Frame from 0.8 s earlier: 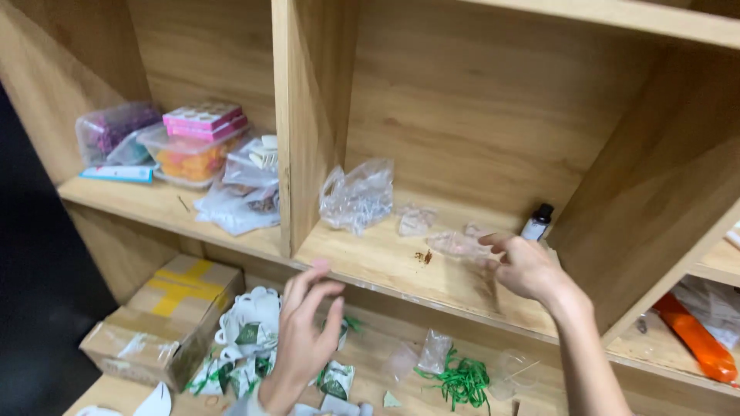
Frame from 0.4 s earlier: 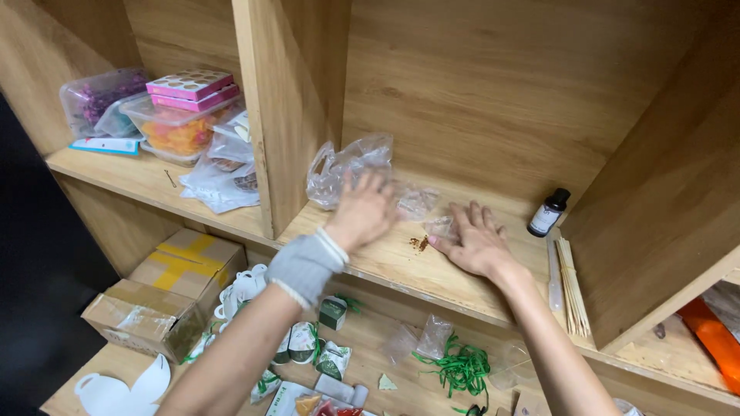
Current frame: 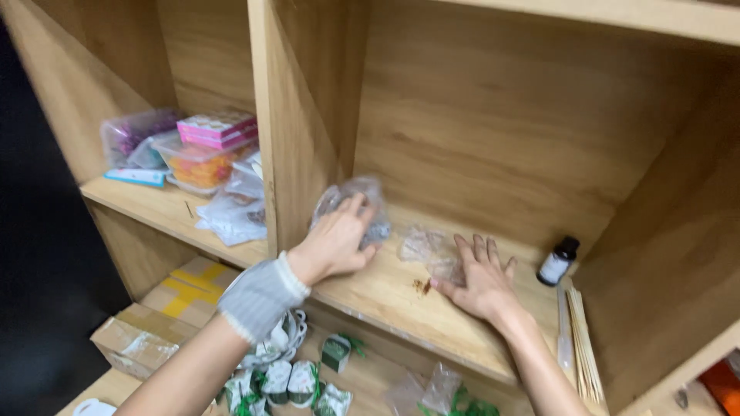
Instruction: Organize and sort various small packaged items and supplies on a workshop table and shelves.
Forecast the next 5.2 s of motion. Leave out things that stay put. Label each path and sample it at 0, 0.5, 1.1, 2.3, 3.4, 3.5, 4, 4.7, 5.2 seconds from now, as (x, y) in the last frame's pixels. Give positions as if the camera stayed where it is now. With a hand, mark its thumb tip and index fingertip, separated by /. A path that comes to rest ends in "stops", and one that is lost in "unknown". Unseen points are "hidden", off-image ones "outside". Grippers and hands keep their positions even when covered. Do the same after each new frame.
clear plastic bag of small metal parts: (353, 214) (348, 224) (361, 261) (365, 264) (356, 252) (365, 250) (366, 255) (360, 253) (370, 265)
left hand: (374, 248)/(368, 198) (330, 245)/(338, 228) (339, 265)/(297, 229) (382, 205)/(374, 190) (329, 201)/(325, 161) (367, 232)/(336, 162) (388, 224)/(379, 194) (363, 224)/(365, 216) (363, 232)/(358, 225)
right hand: (430, 283)/(458, 235) (353, 261)/(352, 185) (412, 238)/(392, 225) (389, 206)/(383, 206) (409, 215)/(406, 206) (402, 217)/(398, 203) (385, 227)/(376, 221) (362, 240)/(376, 200) (368, 254)/(357, 235)

